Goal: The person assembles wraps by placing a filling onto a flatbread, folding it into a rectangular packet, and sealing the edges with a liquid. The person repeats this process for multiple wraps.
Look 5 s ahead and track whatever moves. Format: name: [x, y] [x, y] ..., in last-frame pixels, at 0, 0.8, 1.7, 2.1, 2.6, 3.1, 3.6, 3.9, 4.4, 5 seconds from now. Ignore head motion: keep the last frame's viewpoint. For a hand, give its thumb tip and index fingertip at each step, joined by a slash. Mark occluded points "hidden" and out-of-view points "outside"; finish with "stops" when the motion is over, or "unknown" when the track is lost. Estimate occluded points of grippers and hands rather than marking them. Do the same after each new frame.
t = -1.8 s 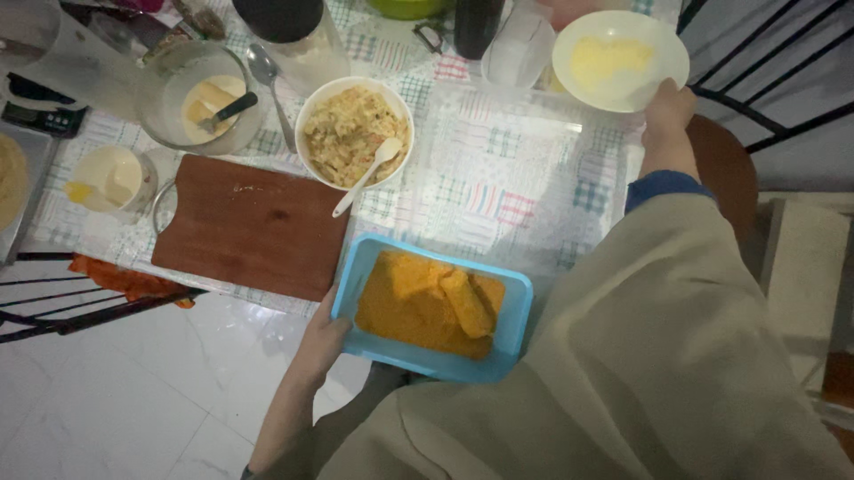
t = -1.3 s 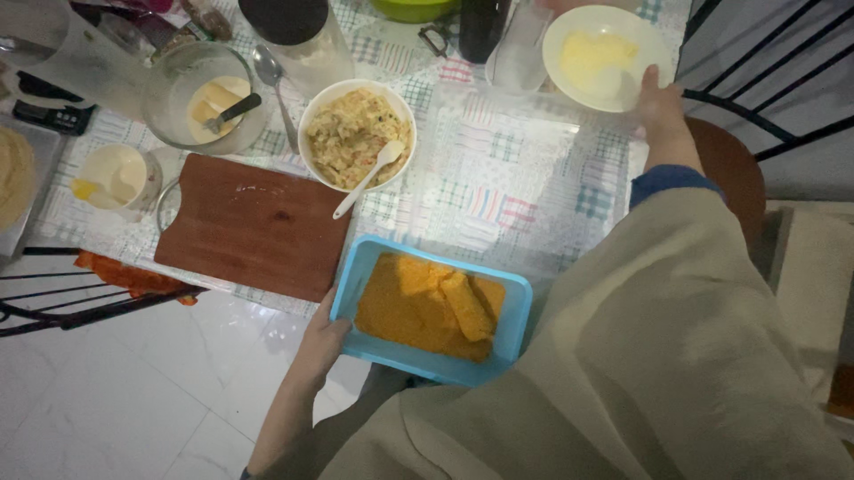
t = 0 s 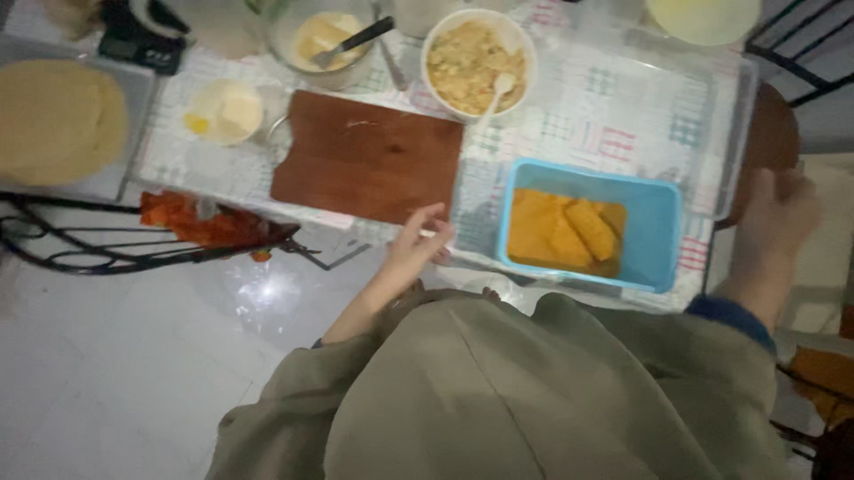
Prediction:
breadcrumb-coated roll: [590, 229] [590, 229] [588, 217] [551, 223] [530, 216] [562, 221] [545, 224] [557, 223] [609, 215] [570, 76]
left hand: [451, 230]/[444, 206] [306, 202]/[305, 187] [294, 58]/[268, 52] [330, 118]/[301, 101] [357, 141]/[331, 118] [358, 142]/[337, 118] [353, 148]/[337, 128] [351, 149]/[335, 130] [352, 152]/[337, 134] [326, 176]/[310, 162]
right hand: [765, 176]/[783, 167] [456, 113]/[469, 87] [591, 243]/[609, 208] [541, 244]/[558, 219] [510, 235]/[508, 200] [557, 250]/[550, 200] [544, 251]/[537, 221] [547, 250]/[545, 223] [596, 223]/[586, 214] [552, 67]/[573, 74]

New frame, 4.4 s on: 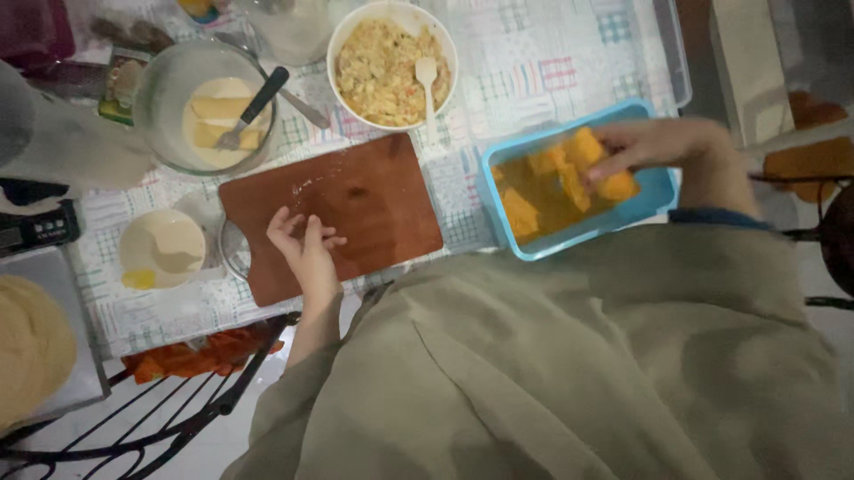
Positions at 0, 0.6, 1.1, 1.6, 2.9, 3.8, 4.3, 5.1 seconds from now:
breadcrumb-coated roll: [599, 164] [477, 22] [464, 15] [471, 21] [471, 21] hidden hidden hidden
glass bowl of batter: [207, 105] [207, 105] [207, 105] [213, 104] [322, 214] [338, 239] [331, 252] [314, 241]
black-handled fork: [252, 109] [252, 109] [252, 109] [252, 109] [376, 208] [446, 216] [435, 231] [385, 263]
folded wrap roll: [220, 107] [220, 107] [220, 107] [220, 107] [220, 107] [382, 206] [370, 213] [340, 233]
left hand: [313, 219]/[286, 208] [301, 256]/[276, 250] [289, 250]/[262, 243] [216, 153]/[191, 159] [322, 253]/[254, 218] [314, 275]/[280, 206] [304, 280]/[278, 209] [296, 273]/[260, 215]
right hand: [591, 177]/[568, 164] [456, 22]/[476, 16] [460, 42]/outside [506, 44]/[506, 7] [383, 221]/[377, 198] [466, 220]/[466, 215] [461, 237]/[454, 233] [382, 285]/[384, 283]

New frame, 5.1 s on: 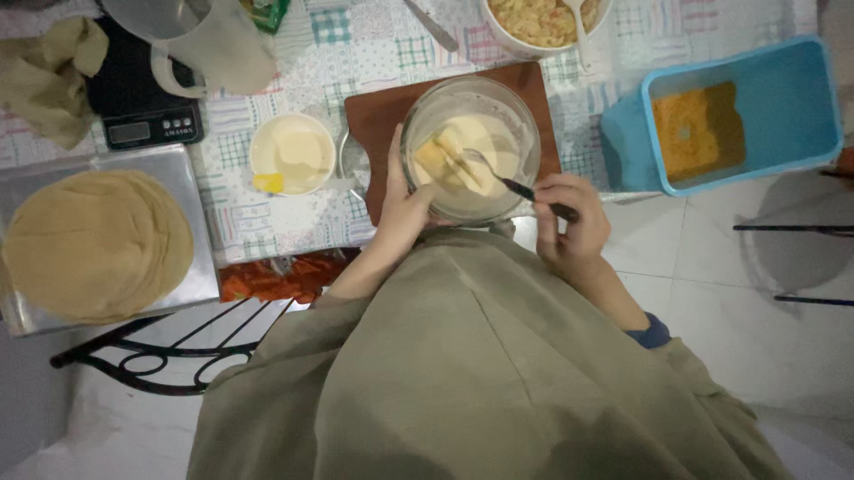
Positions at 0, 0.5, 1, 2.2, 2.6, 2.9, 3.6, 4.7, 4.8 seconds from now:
glass bowl of batter: [470, 149] [461, 155] [455, 168] [456, 170] [456, 169] [454, 168] [544, 184] [685, 199] [686, 190]
black-handled fork: [520, 188] [530, 162] [482, 186] [491, 180] [484, 172] [487, 183] [595, 181] [697, 147] [700, 137]
folded wrap roll: [467, 157] [457, 153] [447, 174] [439, 173] [441, 174] [438, 178] [503, 183] [586, 184] [592, 179]
left hand: [431, 188]/[400, 126] [429, 197]/[393, 137] [424, 217]/[393, 167] [426, 218]/[395, 174] [427, 219]/[392, 174] [426, 217]/[393, 171] [484, 225]/[471, 145] [604, 242]/[581, 160] [607, 235]/[575, 151]
right hand: [543, 198]/[549, 195] [561, 171]/[569, 162] [502, 189]/[504, 184] [514, 183]/[519, 175] [499, 186]/[499, 181] [514, 195]/[512, 190] [638, 173]/[640, 167] [755, 121]/[750, 121] [762, 110]/[757, 108]

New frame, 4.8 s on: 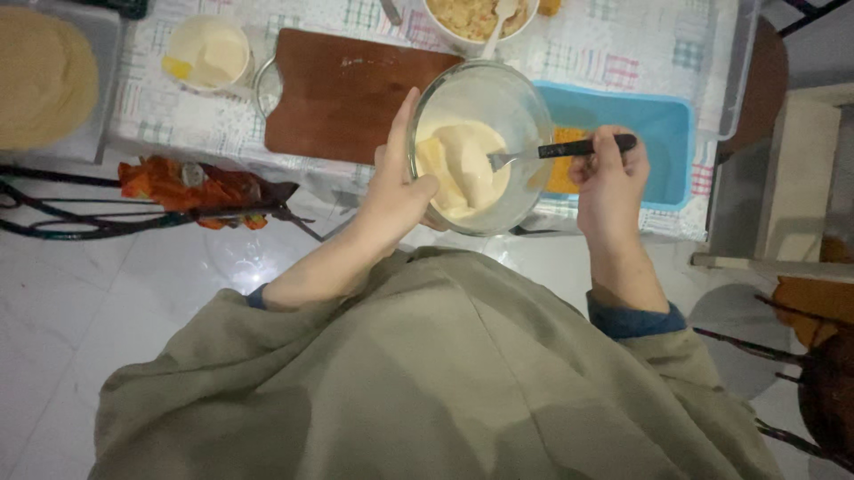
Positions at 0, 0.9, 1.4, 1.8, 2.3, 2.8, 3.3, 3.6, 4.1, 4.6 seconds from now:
blue plastic tub of breadcrumbs: [617, 145] [617, 145] [617, 145] [617, 145] [617, 145] [617, 145] [617, 145] [617, 145] [602, 155] [649, 144]
glass bowl of batter: [482, 147] [455, 123] [448, 136] [460, 145] [427, 135] [382, 110] [349, 105] stops
black-handled fork: [560, 149] [676, 116] [658, 140] [561, 129] [466, 170] [453, 117] [392, 64] stops
folded wrap roll: [468, 165] [572, 117] [538, 149] stops
folded wrap roll: [439, 175] [439, 175] [439, 175] [439, 175] [411, 171] [347, 124] stops
left hand: [426, 185]/[411, 92] [410, 173]/[380, 87] [407, 189]/[377, 109] [415, 202]/[382, 112] [386, 186]/[353, 102] [340, 164]/[307, 73] [318, 152]/[292, 100] [327, 154]/[292, 110] [400, 187]/[405, 195] [552, 154]/[532, 89]
right hand: [606, 133]/[605, 133] [732, 102]/[725, 112] [697, 132]/[703, 133] [605, 115]/[608, 120] [494, 172]/[502, 164] [473, 107]/[486, 99] [600, 121]/[601, 111] [642, 164]/[650, 156] [668, 165]/[683, 170] [693, 169]/[697, 163]

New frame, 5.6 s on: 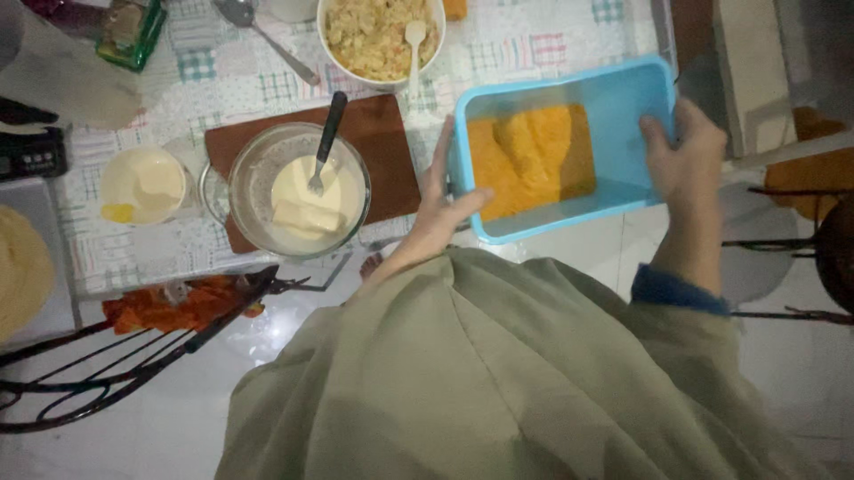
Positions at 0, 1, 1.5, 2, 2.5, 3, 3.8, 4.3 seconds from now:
blue plastic tub of breadcrumbs: [566, 149] [519, 150] stops
folded wrap roll: [526, 151] [472, 173] [501, 166] [466, 164] [485, 165] [459, 177] [491, 164] [498, 178]
left hand: [470, 193]/[432, 122] [449, 188]/[430, 140] [441, 178]/[427, 148] [440, 173]/[428, 145] [441, 177]/[426, 147] [441, 173]/[423, 143] [440, 171]/[427, 146] [440, 174]/[431, 152]
right hand: [633, 125]/[638, 119] [473, 202]/[458, 179] [507, 171]/[500, 165] [489, 196]/[477, 139] [499, 195]/[487, 144] [476, 202]/[451, 156] [488, 185]/[490, 166] [506, 205]/[493, 168]

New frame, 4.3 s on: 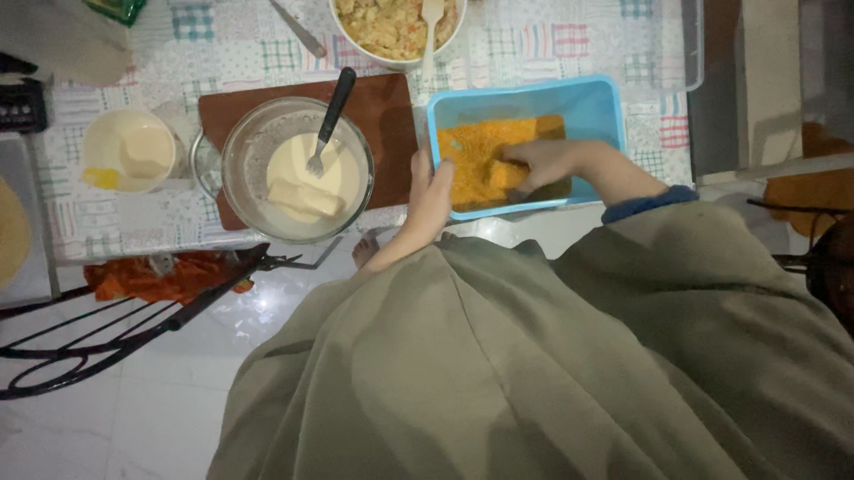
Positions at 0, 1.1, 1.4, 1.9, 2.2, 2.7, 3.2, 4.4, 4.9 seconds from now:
black-handled fork: [331, 120] [331, 120] [331, 120] [331, 120] [331, 120] [331, 120] [331, 120] [360, 183] [357, 179]
folded wrap roll: [506, 173] [473, 152] [473, 152] [463, 161] [499, 160] [545, 149] [535, 153] stops
folded wrap roll: [304, 199] [304, 199] [304, 199] [304, 199] [304, 199] [304, 199] [304, 199] [279, 202] [275, 190]
left hand: [446, 163]/[437, 139] [447, 162]/[434, 131] [447, 164]/[431, 132] [446, 164]/[434, 135] [447, 161]/[440, 143] [449, 157]/[439, 136] [304, 220]/[281, 200] [264, 216]/[213, 139] [265, 211]/[212, 132]
right hand: [511, 201]/[500, 161] [506, 125]/[506, 116] [483, 149]/[483, 125] [476, 185]/[460, 150] [497, 185]/[472, 162] [514, 159]/[532, 132] [471, 94]/[480, 76] [382, 173]/[382, 171] [381, 174]/[379, 169]

